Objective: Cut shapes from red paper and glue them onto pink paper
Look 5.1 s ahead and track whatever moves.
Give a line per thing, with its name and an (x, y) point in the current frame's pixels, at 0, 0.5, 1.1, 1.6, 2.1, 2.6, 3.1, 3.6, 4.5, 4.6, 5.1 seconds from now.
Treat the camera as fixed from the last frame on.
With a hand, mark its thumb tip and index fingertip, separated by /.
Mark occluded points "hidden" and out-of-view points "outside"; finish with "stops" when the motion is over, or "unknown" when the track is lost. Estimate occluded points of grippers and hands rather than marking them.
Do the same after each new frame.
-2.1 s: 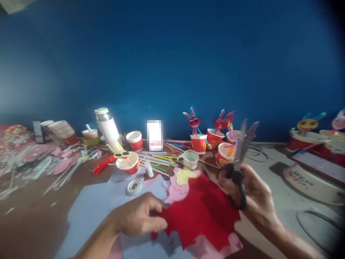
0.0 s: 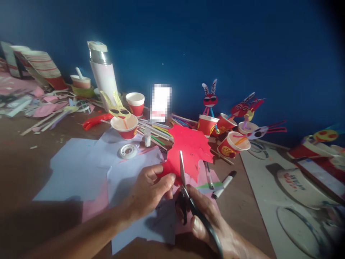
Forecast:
black-handled scissors: (185, 191) (184, 191) (184, 193) (185, 195) (188, 194) (186, 197) stops
large red paper sheet: (187, 151) (188, 152) (188, 155) (188, 155) (191, 153) (198, 155) (198, 156) (200, 157) (202, 160) stops
left hand: (175, 176)/(175, 188) (174, 176)/(175, 186) (175, 176)/(178, 184) (177, 176)/(178, 184) (177, 174)/(176, 180) (177, 176)/(178, 181) (176, 176)/(175, 184) (174, 173)/(170, 188) (174, 174)/(170, 183) stops
right hand: (192, 226)/(175, 196) (188, 226)/(181, 213) (189, 221)/(178, 208) (189, 223)/(178, 210) (187, 220)/(180, 209) (189, 225)/(176, 211) (189, 224)/(181, 218) (188, 224)/(185, 217) (191, 224)/(191, 219) (190, 223)/(193, 219) (190, 221)/(188, 219)

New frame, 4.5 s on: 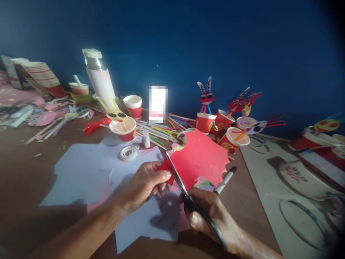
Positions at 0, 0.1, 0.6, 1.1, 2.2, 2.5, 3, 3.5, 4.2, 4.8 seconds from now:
large red paper sheet: (199, 158) (199, 158) (199, 161) (200, 161) (199, 164) (203, 167) (201, 172) (203, 177) (201, 176) (204, 179)
left hand: (172, 173)/(169, 182) (172, 174)/(168, 182) (171, 175)/(167, 183) (173, 168)/(171, 181) (170, 166)/(167, 178) (171, 171)/(166, 182) (173, 174)/(168, 184) stops
right hand: (189, 221)/(191, 216) (188, 220)/(193, 216) (189, 218)/(189, 216) (183, 215)/(183, 213) (189, 216)/(173, 201) (191, 213)/(174, 200) (188, 213)/(171, 197) (187, 215)/(171, 197) (189, 217)/(173, 202) (190, 212)/(173, 197)

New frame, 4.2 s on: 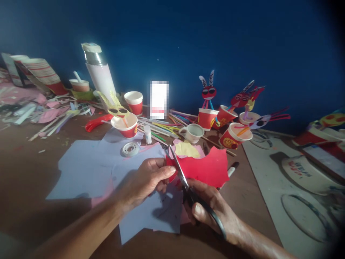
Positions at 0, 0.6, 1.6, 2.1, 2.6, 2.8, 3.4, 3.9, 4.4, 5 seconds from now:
black-handled scissors: (187, 187) (186, 186) (187, 189) (188, 190) (195, 184) (192, 186) (186, 188) stops
large red paper sheet: (203, 170) (206, 173) (205, 178) (206, 179) (207, 172) (204, 174) (202, 179) (202, 180) (201, 180) (199, 182)
left hand: (176, 169)/(172, 179) (176, 169)/(171, 181) (173, 172)/(170, 181) (173, 172)/(171, 181) (176, 167)/(172, 174) (180, 169)/(175, 174) (177, 166)/(173, 175) (174, 168)/(171, 177) (173, 169)/(167, 177) (170, 170)/(165, 178)
right hand: (192, 209)/(175, 195) (192, 204)/(175, 190) (192, 215)/(178, 197) (191, 215)/(177, 197) (201, 205)/(184, 194) (202, 209)/(182, 196) (196, 220)/(175, 200) (196, 216)/(176, 198) (195, 217)/(176, 194) (197, 217)/(176, 197)

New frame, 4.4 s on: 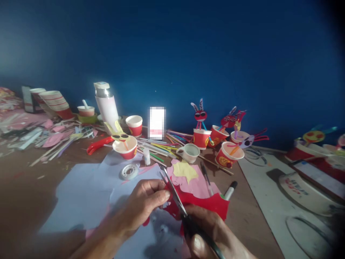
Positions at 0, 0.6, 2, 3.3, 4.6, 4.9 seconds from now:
black-handled scissors: (184, 214) (185, 216) (193, 203) (186, 220) stops
large red paper sheet: (198, 204) (197, 207) (173, 222) (165, 235) (164, 239) (165, 239)
left hand: (171, 193)/(166, 202) (169, 194)/(164, 203) (170, 192)/(171, 177) (173, 191)/(172, 202) (175, 195)/(178, 197) (175, 194)/(174, 197)
right hand: (193, 246)/(175, 220) (194, 246)/(175, 224) (197, 214)/(192, 223) (195, 244)/(182, 241) (193, 243)/(183, 238) (194, 247)/(184, 240)

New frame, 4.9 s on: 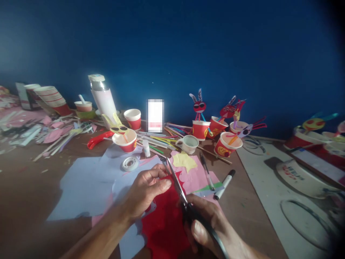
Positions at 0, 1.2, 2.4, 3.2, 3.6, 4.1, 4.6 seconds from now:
black-handled scissors: (185, 204) (184, 208) (186, 206) (186, 208) stops
large red paper sheet: (164, 220) (163, 222) (161, 218) (160, 222) (158, 222) (157, 225) (155, 226)
left hand: (173, 180)/(173, 184) (170, 187)/(161, 191) (169, 181)/(174, 183) (169, 185)/(177, 182) (169, 184)/(175, 186) (167, 191)/(170, 194) (167, 190)/(171, 191)
right hand: (191, 226)/(183, 222) (190, 234)/(177, 221) (192, 234)/(179, 221) (192, 240)/(181, 224) (192, 237)/(180, 223) (194, 240)/(175, 221) (192, 243)/(178, 221)

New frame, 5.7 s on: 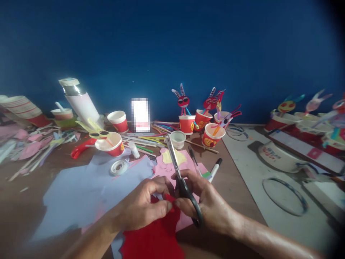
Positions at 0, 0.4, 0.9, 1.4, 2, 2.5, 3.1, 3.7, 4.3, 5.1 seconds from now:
black-handled scissors: (180, 181) (189, 166) (175, 183) (168, 193) (168, 195) (168, 195) (167, 195) (170, 196) stops
large red paper sheet: (154, 236) (161, 223) (153, 227) stops
left hand: (172, 205)/(176, 208) (173, 184)/(175, 192) (160, 178)/(160, 180) (155, 178)/(156, 182) (159, 182)/(159, 188) stops
right hand: (175, 206)/(174, 181) (178, 185)/(181, 171) (172, 198)/(170, 184) (169, 211)/(163, 199) (170, 214)/(163, 198) (170, 214)/(162, 197) (171, 216)/(162, 205) (172, 216)/(166, 199) (172, 214)/(166, 197) (173, 217)/(166, 197)

